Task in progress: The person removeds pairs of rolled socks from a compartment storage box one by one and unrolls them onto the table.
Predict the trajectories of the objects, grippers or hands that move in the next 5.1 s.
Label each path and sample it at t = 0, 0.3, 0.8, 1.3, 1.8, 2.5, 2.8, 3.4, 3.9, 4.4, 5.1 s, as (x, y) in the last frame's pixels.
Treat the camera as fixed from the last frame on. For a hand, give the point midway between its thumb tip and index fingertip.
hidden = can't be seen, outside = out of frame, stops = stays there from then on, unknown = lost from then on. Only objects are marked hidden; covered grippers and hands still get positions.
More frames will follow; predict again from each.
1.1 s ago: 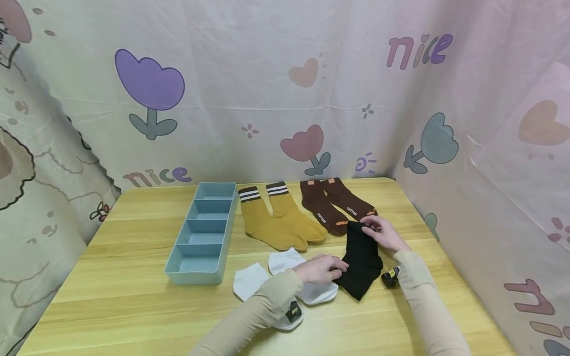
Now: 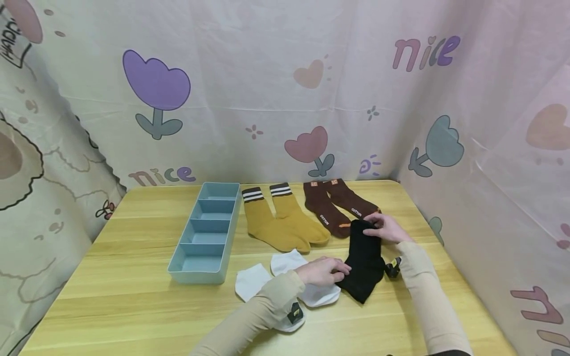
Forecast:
black sock: (363, 261) (364, 260) (365, 258) (366, 259) (371, 262) (374, 266) (372, 267) (375, 269) (374, 270) (371, 272) (387, 252)
black sock: (363, 264) (364, 263) (365, 261) (366, 262) (371, 264) (374, 269) (372, 270) (375, 272) stops
left hand: (342, 280) (342, 280) (342, 279) (343, 282) (340, 278) (333, 263) (330, 257) (336, 264) (328, 251) (325, 251) (344, 237)
right hand: (360, 227) (364, 221) (369, 220) (373, 223) (394, 236) (408, 255) (409, 259) (406, 263) (407, 272) (406, 279) unknown

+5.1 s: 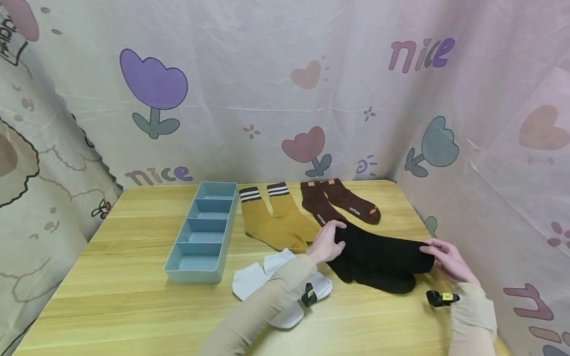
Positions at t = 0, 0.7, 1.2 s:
black sock: (383, 251) (395, 247) (393, 246)
left hand: (341, 236) (356, 240) (355, 242)

